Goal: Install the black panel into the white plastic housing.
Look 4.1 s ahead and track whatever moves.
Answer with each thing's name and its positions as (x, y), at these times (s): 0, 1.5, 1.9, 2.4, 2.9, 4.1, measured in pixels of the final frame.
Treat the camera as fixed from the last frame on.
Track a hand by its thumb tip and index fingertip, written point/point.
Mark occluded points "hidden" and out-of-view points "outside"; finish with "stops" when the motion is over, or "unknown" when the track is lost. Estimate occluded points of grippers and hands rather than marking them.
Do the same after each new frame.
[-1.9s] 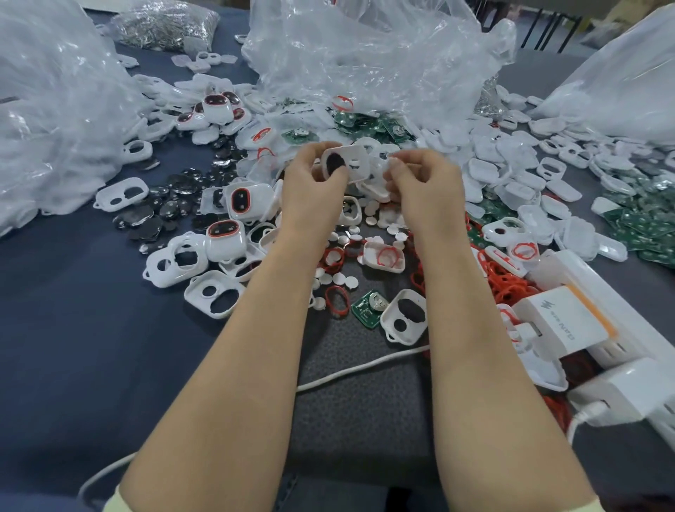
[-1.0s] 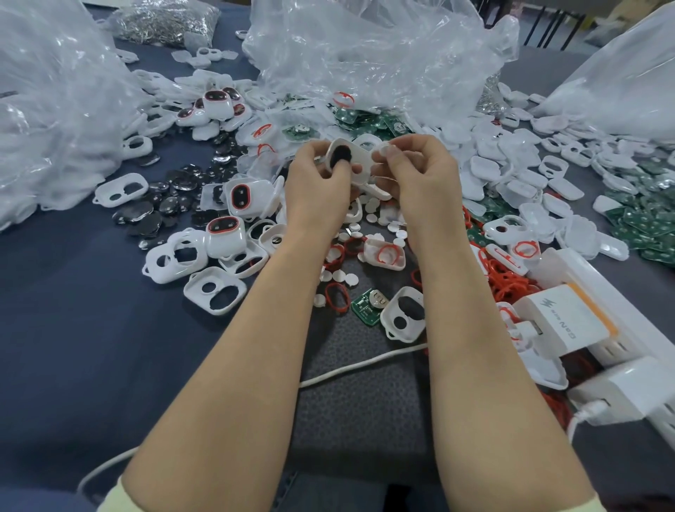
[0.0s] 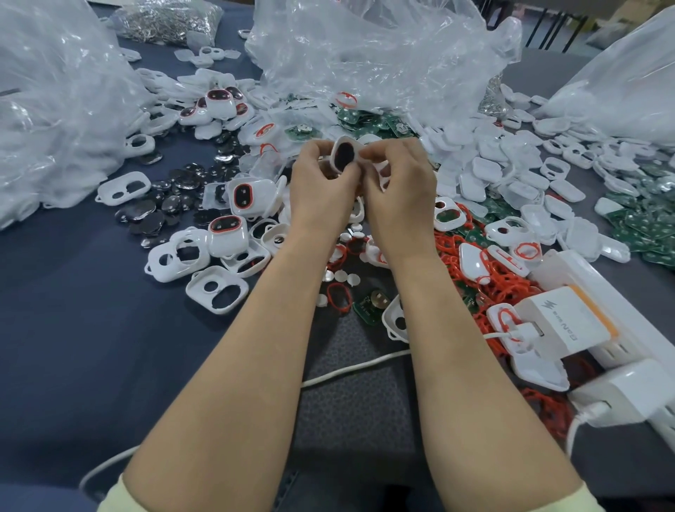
white plastic housing with black panel: (346, 155) (360, 160) (363, 154) (367, 142) (367, 145) (358, 164)
left hand: (357, 168)/(347, 154) (364, 176)/(365, 158) (364, 173)/(354, 159) (368, 165)/(373, 150) (367, 165)/(367, 152) (352, 170)/(362, 154)
right hand: (368, 163)/(363, 156) (374, 162)/(374, 151) (372, 162)/(374, 158) (375, 156)/(372, 149) (369, 155)/(371, 154) (379, 196)/(389, 197)

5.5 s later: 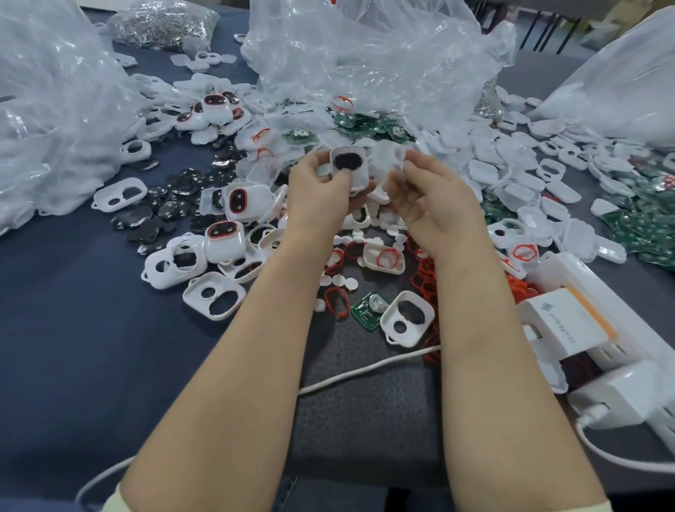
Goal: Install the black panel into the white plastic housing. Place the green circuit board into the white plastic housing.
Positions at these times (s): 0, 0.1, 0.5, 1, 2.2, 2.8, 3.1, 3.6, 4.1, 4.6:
white plastic housing with black panel: (349, 169) (351, 171) (347, 168) (320, 156) (352, 159) (355, 157) (350, 158) (351, 160) (352, 162) (346, 175)
translucent silicone liner: (388, 160) (393, 158) (385, 174) (365, 183) (358, 155) (355, 154) (350, 156) (351, 158) (352, 160) (346, 174)
left hand: (348, 174)/(346, 156) (348, 178)/(346, 159) (345, 172)/(343, 153) (319, 160)/(313, 147) (343, 154)/(347, 145) (357, 152)/(351, 146) (353, 160)/(350, 147) (354, 163)/(351, 151) (359, 163)/(354, 152) (351, 171)/(343, 163)
right hand: (400, 168)/(399, 154) (405, 160)/(400, 155) (402, 180)/(396, 168) (368, 192)/(369, 186) (372, 150)/(374, 150) (371, 146)/(378, 153) (368, 149)/(373, 158) (368, 152)/(368, 161) (371, 153)/(370, 161) (416, 219)/(408, 222)

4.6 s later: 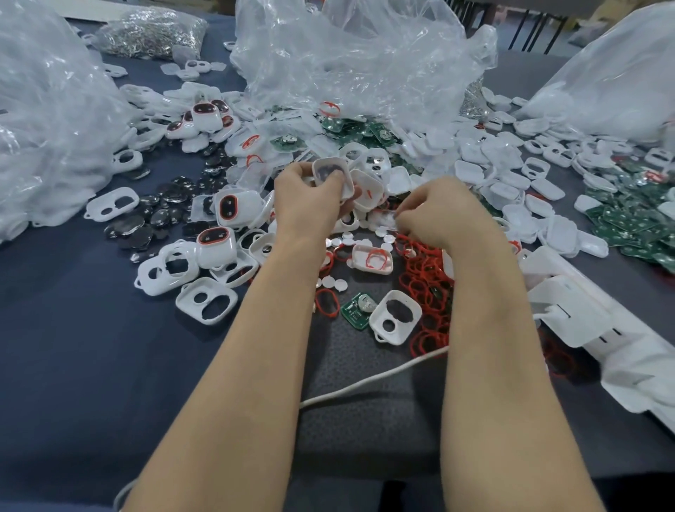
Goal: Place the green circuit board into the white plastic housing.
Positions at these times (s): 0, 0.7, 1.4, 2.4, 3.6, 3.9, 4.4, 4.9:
white plastic housing with black panel: (332, 178) (334, 175) (342, 181) (344, 183) (349, 182) (350, 182) (348, 175) (342, 176)
green circuit board: (359, 310) (350, 242) (342, 174) (344, 181) (349, 181) (350, 181) (348, 174) (347, 171)
left hand: (338, 174)/(329, 167) (311, 157)/(327, 158) (311, 150)/(337, 165) (337, 179)/(344, 168) (349, 186)/(354, 170) (349, 188)/(354, 171) (341, 182)/(351, 162) (323, 166)/(342, 160)
right hand: (403, 219)/(395, 223) (346, 252)/(353, 238) (349, 162)/(346, 153) (357, 170)/(349, 154) (359, 177)/(355, 172) (357, 176)/(354, 170) (348, 185)/(350, 172) (350, 174)/(358, 162)

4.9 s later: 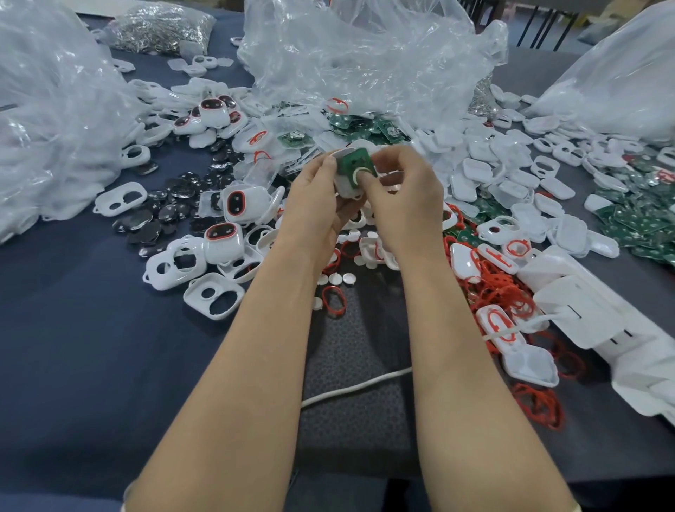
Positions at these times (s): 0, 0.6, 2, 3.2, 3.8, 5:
white plastic housing with black panel: (350, 173) (351, 174) (350, 177) (351, 181) (346, 178) (284, 155)
translucent silicone liner: hidden (351, 172) hidden hidden hidden (284, 154)
green circuit board: (355, 168) (392, 154) (350, 174) (350, 177) (351, 177) hidden
left hand: (332, 163)/(350, 157) (349, 179)/(352, 156) (354, 183)/(350, 164) (353, 188)/(356, 169) (340, 173)/(354, 167) (288, 154)/(279, 142)
right hand: (358, 171)/(367, 160) (396, 158)/(405, 153) (361, 178)/(363, 167) (359, 186)/(355, 171) (351, 185)/(357, 168) (362, 157)/(371, 139)

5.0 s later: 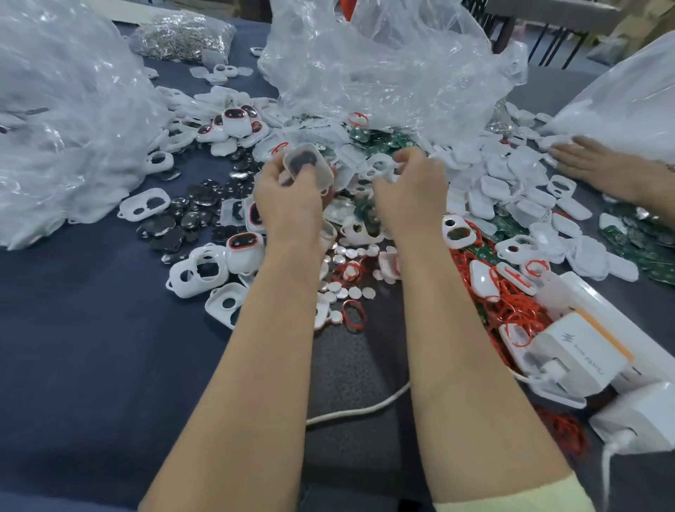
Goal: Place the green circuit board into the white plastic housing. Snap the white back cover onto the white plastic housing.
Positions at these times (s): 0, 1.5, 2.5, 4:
white plastic housing with black panel: (308, 168) (362, 202) (363, 194) (362, 185)
translucent silicone liner: (308, 167) hidden (363, 192) (361, 183)
green circuit board: hidden (367, 195) (400, 190) hidden
left hand: (312, 167)/(305, 155) (333, 170)/(363, 188) (362, 193)/(368, 184) (363, 185)/(370, 178)
right hand: (383, 172)/(392, 154) (378, 181)/(380, 175) (418, 181)/(394, 166) (389, 186)/(382, 187)

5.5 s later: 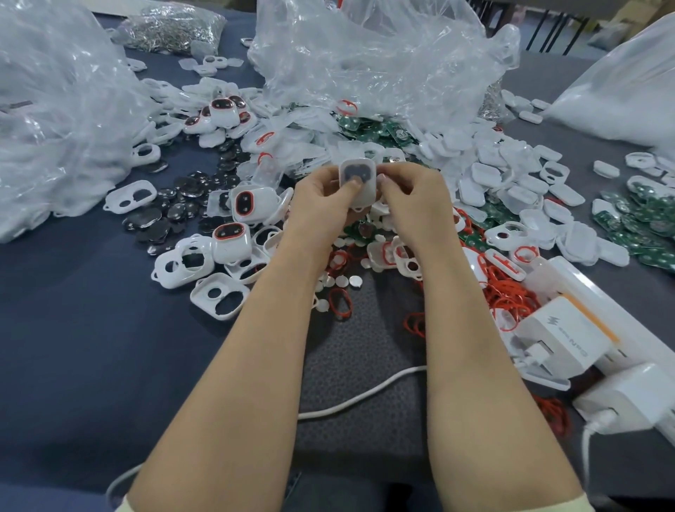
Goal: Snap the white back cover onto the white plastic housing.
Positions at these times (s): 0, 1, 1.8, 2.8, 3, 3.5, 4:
white plastic housing with black panel: (358, 183) (356, 190) (361, 186) (354, 184) (328, 169) (324, 173) (327, 166)
green circuit board: hidden (366, 178) (361, 185) (353, 182) (327, 168) (323, 172) (326, 165)
translucent white plastic cover: hidden hidden hidden (379, 195) (379, 195) (372, 192) (441, 179)
left hand: (358, 179)/(365, 173) (339, 178)/(359, 176) (355, 175)/(372, 178) (352, 186)/(356, 169) (328, 171)/(324, 151) (323, 172)/(321, 159) (325, 165)/(324, 153)
right hand: (383, 175)/(367, 168) (377, 171)/(369, 158) (366, 172)/(361, 154) (387, 159)/(378, 157) (422, 177)/(412, 165) (386, 184)/(385, 176) (443, 191)/(448, 170)

